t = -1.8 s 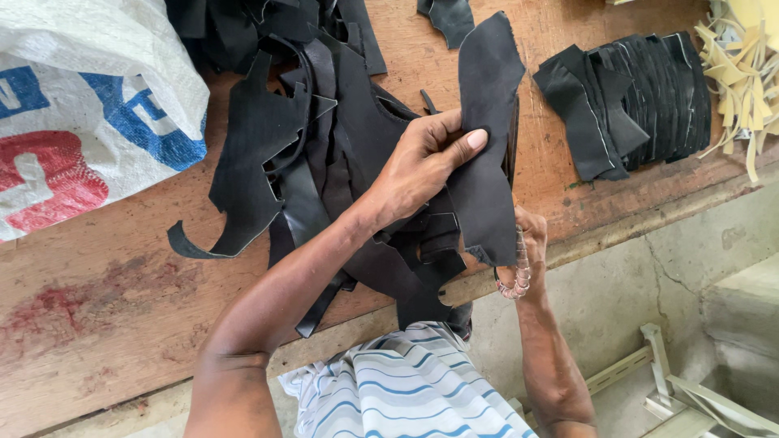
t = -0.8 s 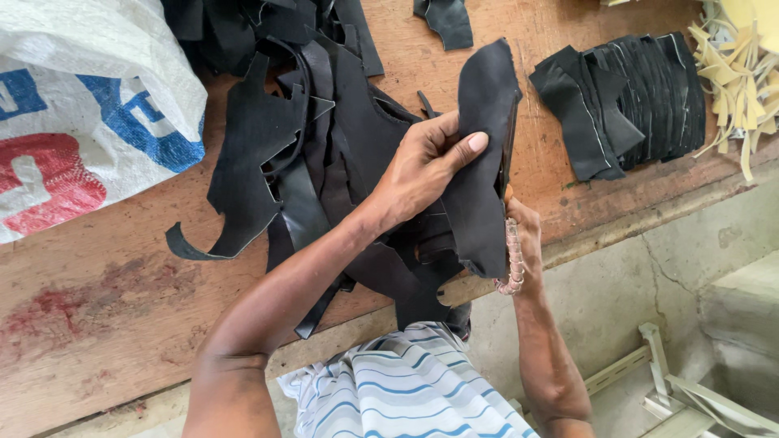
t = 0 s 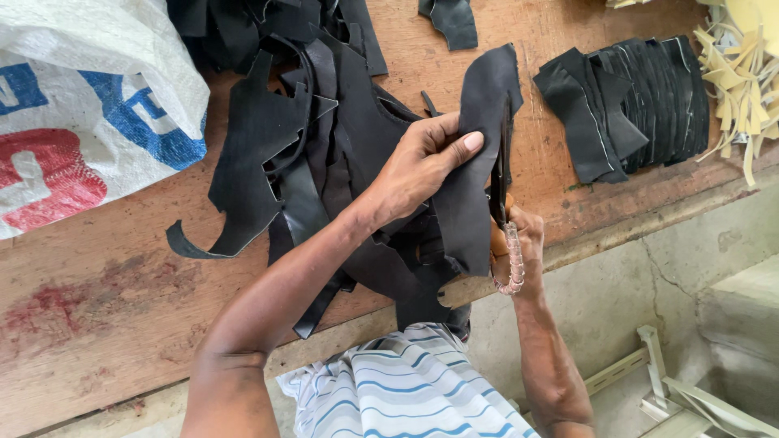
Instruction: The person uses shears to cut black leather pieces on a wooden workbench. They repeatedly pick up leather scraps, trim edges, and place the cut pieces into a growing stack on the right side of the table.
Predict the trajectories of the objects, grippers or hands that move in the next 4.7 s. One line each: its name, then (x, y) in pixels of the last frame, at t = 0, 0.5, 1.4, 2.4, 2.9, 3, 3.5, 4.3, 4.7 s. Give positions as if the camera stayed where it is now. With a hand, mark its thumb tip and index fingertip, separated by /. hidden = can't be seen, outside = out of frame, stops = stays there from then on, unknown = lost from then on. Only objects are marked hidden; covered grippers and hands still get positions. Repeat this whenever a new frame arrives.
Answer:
large shears with orange wrapped handles: (502, 204) (495, 204) (493, 203) (513, 219) (562, 208) (564, 213) (567, 213) (566, 210) (577, 209)
shaped black leather piece: (476, 158) (471, 170) (448, 169) (446, 182) (575, 54) (550, 56) (577, 120) stops
left hand: (478, 138)/(494, 127) (478, 131)/(495, 123) (477, 136)/(487, 137) (451, 139)/(460, 127) (548, 53)/(591, 49) (568, 76)/(587, 90) (541, 137)/(596, 64) (548, 125)/(570, 69) (480, 208)/(497, 179)
right hand: (477, 218)/(480, 218) (480, 219)/(477, 221) (474, 225)/(468, 217) (516, 226)/(493, 219) (565, 221)/(535, 211) (564, 222)/(533, 211) (575, 246)/(526, 229) (566, 227)/(528, 219) (587, 242)/(533, 222)

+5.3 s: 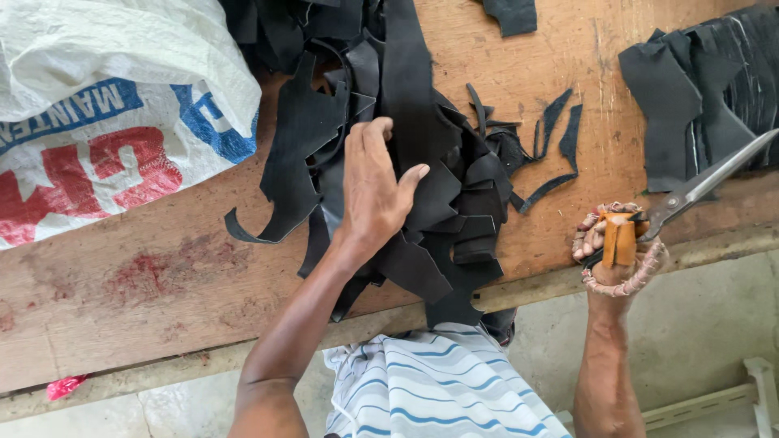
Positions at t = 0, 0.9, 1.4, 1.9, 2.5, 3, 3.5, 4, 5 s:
large shears with orange wrapped handles: (669, 207) (545, 230) (538, 242) (567, 242) (558, 234) (547, 218) (549, 205) stops
black leather piece with traced outline: (414, 128) (474, 205) (468, 216) (463, 217) (491, 94) (511, 66) (507, 60) (514, 54) (518, 58)
left hand: (426, 168)/(389, 123) (519, 179)/(531, 163) (510, 193)/(522, 178) (503, 166)/(506, 146) (496, 147)/(502, 95) (527, 148)/(528, 94) (525, 139)/(523, 96) (528, 132)/(527, 90) (529, 135)/(517, 113)
right hand: (650, 233)/(611, 221) (521, 267)/(525, 243) (516, 264)/(517, 258) (545, 263)/(540, 256) (530, 267)/(525, 253) (522, 246)/(521, 224) (520, 232)/(521, 219) (520, 227)/(521, 217) (525, 244)/(529, 226)

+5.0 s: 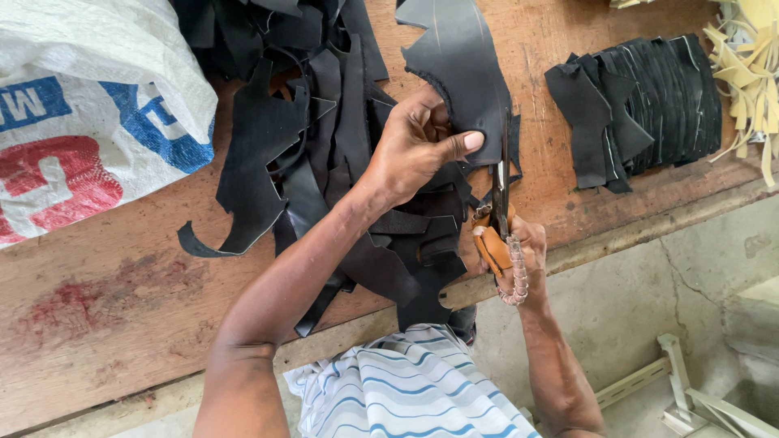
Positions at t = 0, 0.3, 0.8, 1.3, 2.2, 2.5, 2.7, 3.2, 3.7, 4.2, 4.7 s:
black leather piece with traced outline: (464, 71) (459, 80) (462, 76) (462, 76) (462, 78) (475, 79) (477, 79) (477, 80) (482, 88) (496, 103) (497, 108)
left hand: (479, 137)/(466, 119) (469, 126)/(463, 92) (474, 133)/(468, 97) (474, 132)/(470, 95) (460, 111)/(459, 87) (473, 123)/(470, 102) (472, 127)/(468, 103) (473, 125)/(463, 111) (472, 131)/(464, 112) (482, 138)/(486, 100) (484, 143)/(483, 114)
right hand: (481, 239)/(482, 222) (475, 237)/(469, 231) (466, 215)/(466, 209) (469, 224)/(465, 215) (472, 225)/(465, 221) (472, 211)/(467, 205) (478, 206)/(468, 199) (481, 212)/(474, 209) (487, 223)/(479, 217) (483, 217)/(477, 215) (497, 208)/(481, 210)

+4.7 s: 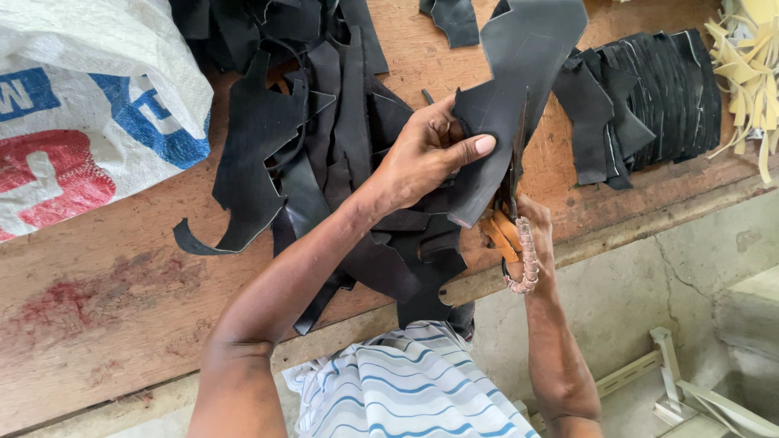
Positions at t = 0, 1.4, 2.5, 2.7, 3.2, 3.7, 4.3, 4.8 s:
large shears with orange wrapped handles: (512, 192) (530, 179) (525, 189) (524, 195) (520, 190) (519, 188) (515, 203) (506, 205)
black leather piece with traced outline: (505, 105) (498, 111) (494, 111) (494, 115) (492, 131) (490, 132) (487, 138) (480, 149)
left hand: (491, 140)/(490, 111) (494, 143)/(503, 140) (489, 144)/(502, 135) (492, 148)/(504, 144) (488, 137)/(496, 136) (486, 135)/(490, 147) (486, 139)/(493, 147) (478, 124)/(488, 115)
right hand: (501, 206)/(484, 208) (498, 218)/(488, 204) (493, 224)/(489, 215) (502, 221)/(494, 218) (494, 219)/(492, 225) (487, 222)/(487, 218) (489, 233)/(494, 220) (489, 225)/(489, 233)

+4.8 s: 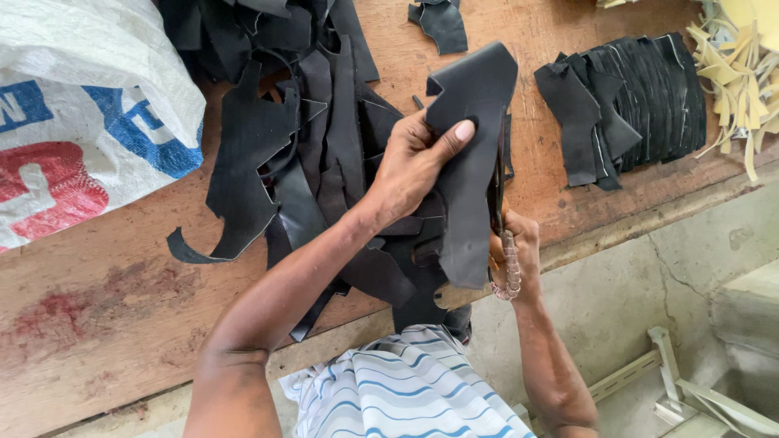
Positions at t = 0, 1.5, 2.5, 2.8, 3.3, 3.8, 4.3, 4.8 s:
large shears with orange wrapped handles: (499, 207) (507, 201) (497, 225) (491, 225) (499, 206) (504, 205) (504, 217) (529, 219)
black leather piece with traced outline: (471, 152) (477, 177) (420, 205) (411, 205) (426, 122) (424, 114) (429, 130) (405, 116)
left hand: (469, 127)/(478, 118) (483, 150)/(492, 144) (467, 179)/(477, 175) (460, 182)/(470, 178) (484, 157)/(489, 161) (483, 151)/(480, 169) (478, 180)/(473, 187) (458, 173)/(450, 180)
right hand: (483, 226)/(483, 234) (493, 209)/(481, 212) (478, 252)/(476, 224) (483, 253)/(475, 251) (480, 224)/(478, 221) (483, 219)/(477, 216) (500, 243)/(494, 224) (523, 228)/(505, 224)

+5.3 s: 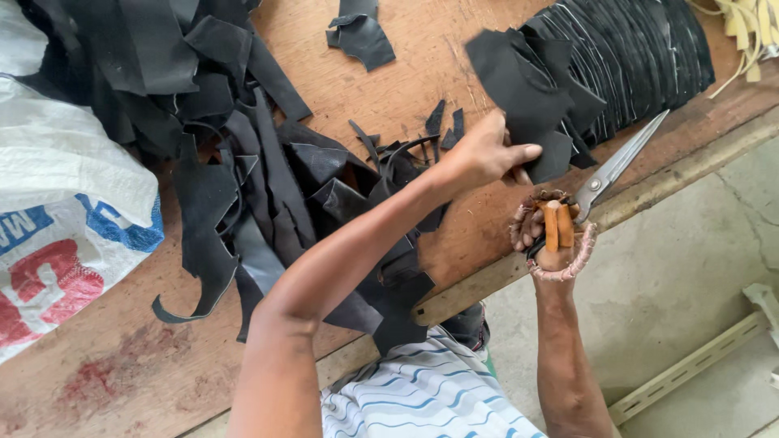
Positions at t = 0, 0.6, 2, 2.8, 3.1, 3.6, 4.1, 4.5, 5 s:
large shears with orange wrapped handles: (590, 191) (574, 202) (518, 192) (549, 179) stops
long black leather scrap: hidden hidden hidden hidden hidden hidden hidden (391, 184) (366, 133)
left hand: (540, 144)/(521, 148) (515, 147)/(495, 138) (382, 269)/(391, 223) (378, 214)/(363, 164) (388, 200)/(386, 164) (377, 192)/(381, 181) (376, 153)/(367, 117) (355, 138)/(355, 143) (359, 132)/(358, 125)
right hand: (607, 219)/(539, 213) (584, 225)/(531, 216) (510, 207)/(497, 204) (554, 200)/(515, 203) (567, 204)/(515, 194) (564, 200)/(514, 195) (568, 206)/(517, 195) (555, 198)/(517, 199) (548, 202)/(514, 194)

